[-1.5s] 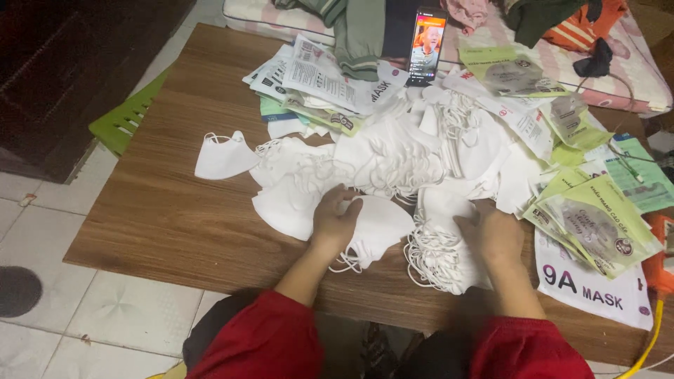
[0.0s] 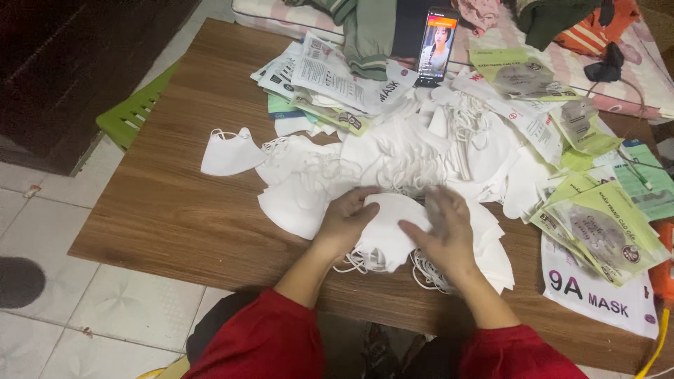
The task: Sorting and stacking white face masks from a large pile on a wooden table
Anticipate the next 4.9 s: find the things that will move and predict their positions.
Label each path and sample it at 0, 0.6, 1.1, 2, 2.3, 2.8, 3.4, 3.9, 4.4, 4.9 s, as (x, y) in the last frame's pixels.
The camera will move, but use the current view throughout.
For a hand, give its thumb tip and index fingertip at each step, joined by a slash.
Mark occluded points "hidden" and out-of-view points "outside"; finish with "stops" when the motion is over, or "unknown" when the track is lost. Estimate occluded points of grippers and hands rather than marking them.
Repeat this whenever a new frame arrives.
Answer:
stack of white face masks: (383, 234) (388, 234) (378, 228) (380, 233) (377, 239) (390, 245) (391, 253) (388, 240) (380, 235) (382, 240)
white face mask: hidden (457, 211) (460, 216) (438, 209) (414, 229) (399, 243) (396, 252) (395, 234) (386, 229) hidden
white face mask: hidden hidden hidden hidden hidden hidden (464, 214) (464, 214) (462, 209) (418, 221)
left hand: (376, 206)/(377, 190) (378, 218)/(389, 208) (372, 208)/(375, 200) (375, 203)/(373, 204) (382, 206)/(378, 211) (394, 229)/(386, 227) (394, 229)/(389, 237) (385, 212)/(383, 216) (379, 208)/(377, 212) (383, 192)/(393, 207)
right hand: (398, 225)/(427, 192) (473, 208)/(484, 198) (475, 210)/(480, 202) (474, 201)/(476, 196) (439, 210)/(440, 207) (408, 234)/(415, 221) (406, 232)/(408, 228) (454, 222)/(480, 201) (472, 205)/(480, 196) (432, 208)/(437, 204)

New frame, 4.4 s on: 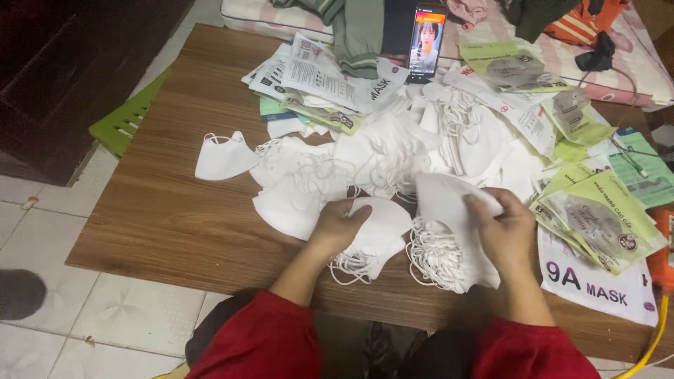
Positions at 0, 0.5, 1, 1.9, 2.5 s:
white face mask: (453, 203) (408, 217) (392, 223) (387, 230) hidden
white face mask: hidden hidden (470, 213) (453, 210) (395, 227)
left hand: (372, 206)/(370, 210) (374, 190)/(385, 204) (387, 204)/(388, 217) (376, 213)/(372, 210) (375, 201)/(387, 205)
right hand: (465, 199)/(472, 190) (425, 203)/(430, 200) (410, 209)/(416, 202) (455, 212)/(471, 198) (394, 231)/(399, 211)

